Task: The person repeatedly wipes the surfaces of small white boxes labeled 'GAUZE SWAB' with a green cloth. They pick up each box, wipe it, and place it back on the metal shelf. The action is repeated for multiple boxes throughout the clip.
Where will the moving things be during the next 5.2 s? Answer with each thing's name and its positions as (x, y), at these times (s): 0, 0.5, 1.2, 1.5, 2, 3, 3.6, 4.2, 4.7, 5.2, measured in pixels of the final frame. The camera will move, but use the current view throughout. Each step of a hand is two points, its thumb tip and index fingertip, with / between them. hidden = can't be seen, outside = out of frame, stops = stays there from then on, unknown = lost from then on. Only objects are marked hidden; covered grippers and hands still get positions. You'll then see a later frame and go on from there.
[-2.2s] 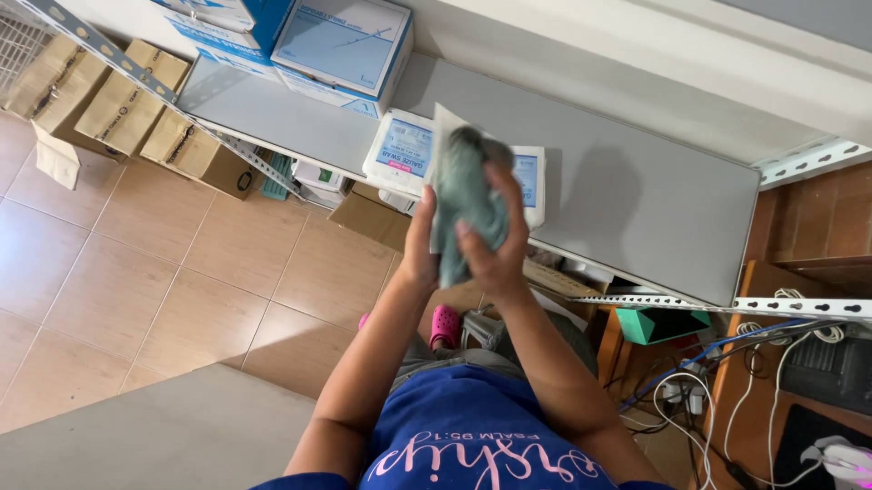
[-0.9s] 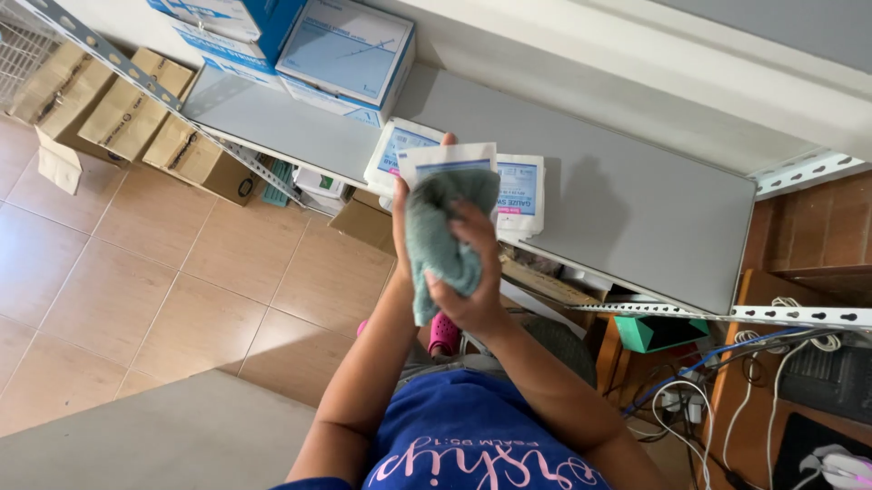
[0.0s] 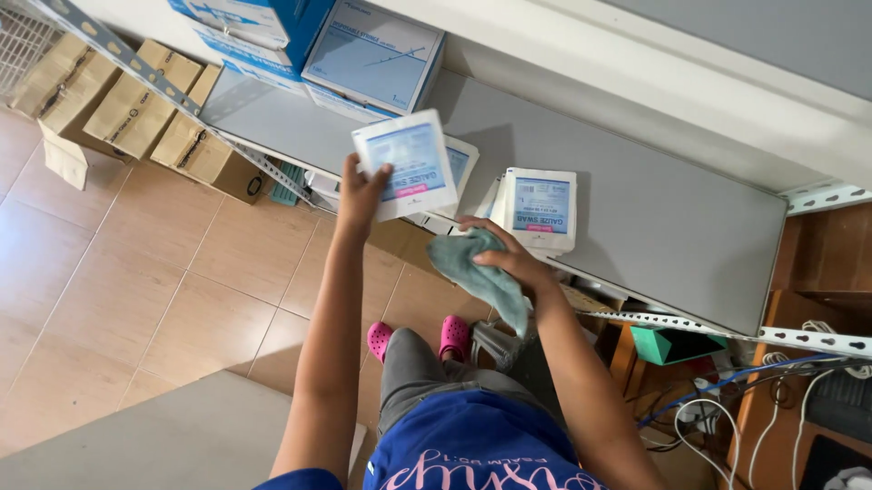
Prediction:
green cloth: (477, 272) (445, 230) (472, 254) (570, 279) (600, 241) (623, 258) (571, 231) (532, 255) (600, 207) (525, 275)
white gauze swab packet: (406, 165) (440, 158) (442, 150) (443, 169) stops
white gauze swab packet: (541, 208) (541, 208) (541, 208) (538, 201) (527, 200) (534, 207) (493, 157) (503, 171) (505, 228) (488, 181)
left hand: (390, 164)/(369, 157) (430, 158)/(411, 135) (469, 165)/(464, 145) (538, 216)/(507, 188) (525, 201)/(515, 205) (541, 203)/(515, 197) (498, 163)/(494, 155) (466, 205)/(526, 208) (480, 242)/(488, 235) (459, 223)/(507, 207)
right hand: (473, 263)/(458, 229) (440, 219)/(449, 191) (469, 245)/(474, 211) (567, 260)/(567, 225) (617, 227)/(633, 207) (623, 252)/(650, 238) (569, 232)/(586, 198) (516, 291)/(527, 247) (601, 214)/(613, 184) (504, 309)/(526, 262)

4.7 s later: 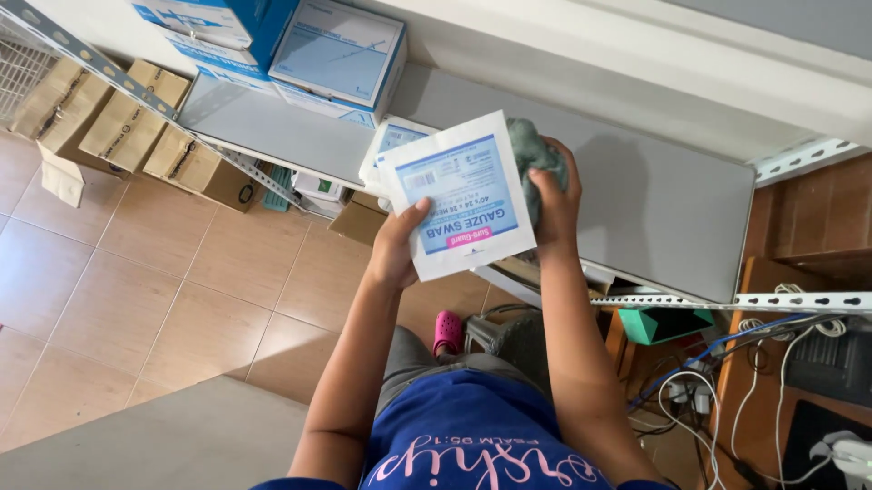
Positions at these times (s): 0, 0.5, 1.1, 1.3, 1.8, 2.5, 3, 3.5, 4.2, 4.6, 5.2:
green cloth: (531, 161) (444, 215) (537, 123) (523, 154) (389, 210) (415, 227) (403, 215) (398, 206) (510, 218) (477, 185) (540, 155)
white gauze swab packet: (459, 197) (435, 150) (467, 198) (462, 181) (399, 161) (362, 123) (400, 141) (401, 142) (400, 156) stops
white gauze swab packet: (506, 171) (506, 171) (506, 171) (506, 171) (506, 171) (506, 171) (506, 171) (506, 171) (496, 167) (477, 150) (485, 213)
left hand: (420, 201)/(433, 198) (394, 180)/(445, 167) (414, 216)/(407, 176) (445, 192)/(389, 154) (344, 192)/(387, 167) (340, 130)/(335, 130) (386, 138)/(366, 128) (383, 142)/(365, 131) (480, 172)/(459, 158) (455, 152)/(487, 170) (452, 212)/(454, 199)
right hand: (531, 167)/(542, 138) (429, 251)/(442, 201) (520, 136)/(556, 112) (534, 165)/(516, 155) (383, 252)/(380, 213) (402, 220)/(398, 178) (396, 206)/(406, 166) (384, 189)/(398, 153) (510, 197)/(517, 163) (461, 196)/(474, 160) (536, 167)/(546, 148)

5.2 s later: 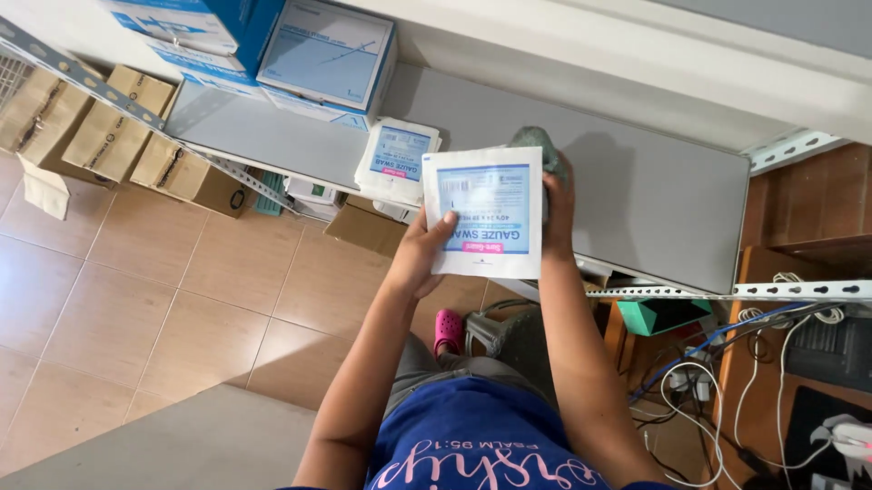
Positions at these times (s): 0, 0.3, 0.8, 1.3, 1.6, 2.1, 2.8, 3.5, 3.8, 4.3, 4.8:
green cloth: (540, 157) (482, 197) (439, 192) (528, 187) (434, 220) (446, 169) (432, 233) (397, 200) (395, 205) (443, 215) (536, 202)
white gauze swab packet: (484, 214) (457, 202) (430, 241) (471, 190) (411, 207) (437, 226) (389, 161) (400, 141) (398, 143) (392, 141) (396, 155)
left hand: (451, 215)/(453, 201) (446, 202)/(457, 165) (415, 203)/(466, 202) (438, 213)/(389, 163) (390, 177)/(437, 176) (418, 225)/(438, 227) (365, 149)/(360, 143) (385, 138)/(361, 126) (384, 149)/(360, 130) (420, 151)/(408, 128) (496, 188)/(466, 172)
right hand: (536, 169)/(545, 150) (482, 203)/(511, 157) (426, 212)/(435, 167) (534, 177)/(510, 165) (424, 243)/(435, 197) (444, 176)/(456, 131) (427, 210)/(418, 184) (383, 181)/(401, 162) (383, 188)/(399, 159) (438, 202)/(436, 171) (535, 186)/(546, 167)

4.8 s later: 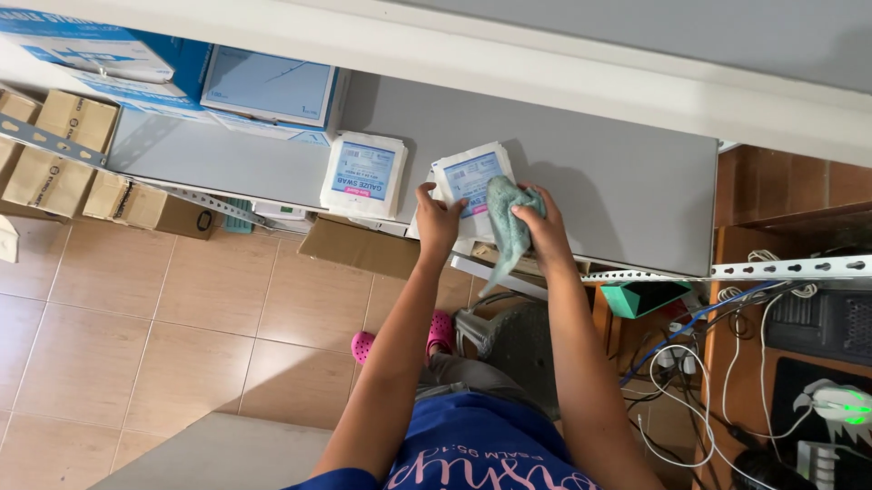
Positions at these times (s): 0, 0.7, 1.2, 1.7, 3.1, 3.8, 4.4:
green cloth: (510, 220) (431, 212) (516, 199) (404, 296) (428, 218) (397, 255) (383, 234)
white gauze swab packet: (474, 182) (415, 225) (462, 222) (399, 209) (402, 283) (355, 167) (360, 158)
left hand: (468, 202)/(435, 189) (409, 218)/(452, 217) (443, 247)/(354, 196) (342, 259)/(373, 196) (387, 263)/(422, 260) (340, 146)/(324, 143) (338, 142)/(321, 140)
right hand: (507, 205)/(516, 182) (417, 232)/(418, 188) (494, 197)/(504, 156) (392, 330)/(401, 275) (415, 241)/(444, 197) (389, 247)/(381, 202) (374, 220)/(381, 177)

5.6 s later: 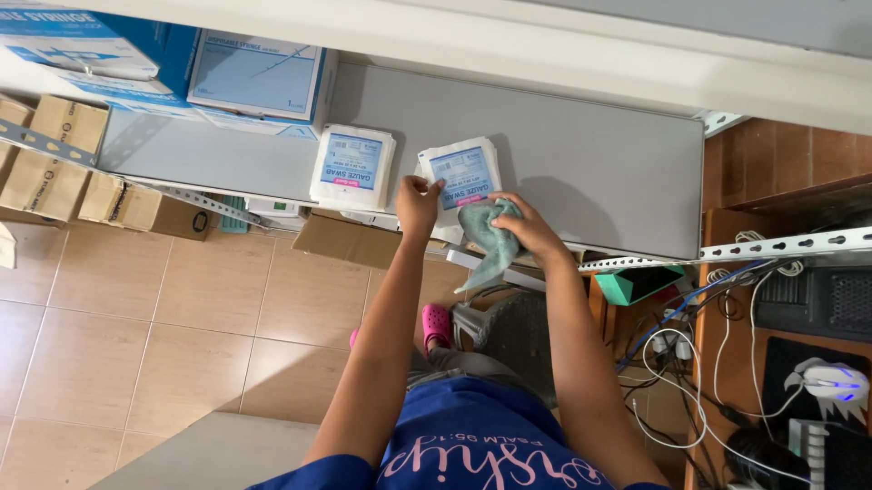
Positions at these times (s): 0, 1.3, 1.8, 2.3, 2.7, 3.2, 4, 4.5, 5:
green cloth: (490, 237) (509, 153) (405, 234) (449, 157) (454, 194) (372, 250) (411, 262) (372, 217) (375, 225)
white gauze swab packet: (461, 178) (441, 210) (390, 260) (425, 249) (410, 204) (385, 235) (336, 168) (365, 157) (366, 155)
left hand: (442, 182)/(423, 185) (391, 216)/(391, 200) (348, 207)/(405, 193) (392, 244)/(413, 224) (410, 214)/(353, 171) (341, 228)/(385, 190) (309, 170)/(298, 164) (345, 151)/(323, 139) (342, 150)/(327, 146)
right hand: (490, 222)/(487, 192) (508, 159)/(524, 133) (400, 260)/(399, 207) (437, 169)/(456, 123) (494, 169)/(466, 167) (366, 292)/(370, 239) (399, 252)/(381, 217) (359, 205)/(368, 173) (364, 212)/(371, 175)

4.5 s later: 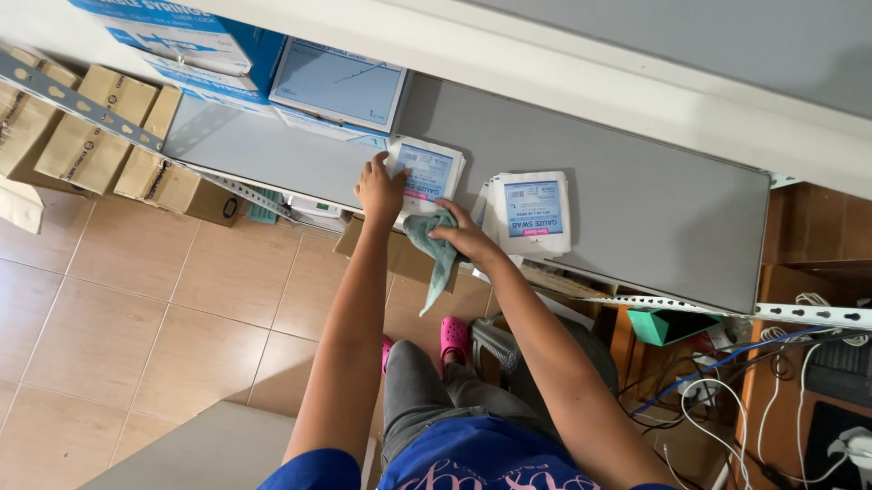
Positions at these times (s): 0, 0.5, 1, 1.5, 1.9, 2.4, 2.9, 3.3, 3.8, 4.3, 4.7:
green cloth: (435, 245) (439, 254) (584, 250) (592, 243) (541, 287) (611, 231) (548, 325) (547, 250) (586, 264) (507, 315) (559, 220)
white gauze swab packet: (533, 211) (533, 211) (526, 201) (514, 209) (526, 219) (524, 257) (487, 271) (502, 298) (509, 239) (473, 299) (469, 266)
left hand: (407, 171)/(386, 156) (403, 169)/(386, 162) (532, 229)/(495, 203) (519, 228)/(513, 215) (499, 235)/(545, 242) (518, 292)/(537, 277) (490, 268)/(548, 234) (507, 309)/(508, 258) (511, 270)/(432, 222) (458, 291)/(490, 231) (427, 284)/(425, 263)
right hand: (425, 232)/(433, 198) (431, 241)/(438, 202) (586, 232)/(596, 205) (608, 228)/(617, 210) (518, 317)/(522, 279) (596, 238)/(618, 196) (533, 355)/(550, 305) (522, 267)/(550, 232) (616, 260)/(592, 225) (487, 347)/(499, 296) (550, 231)/(573, 196)

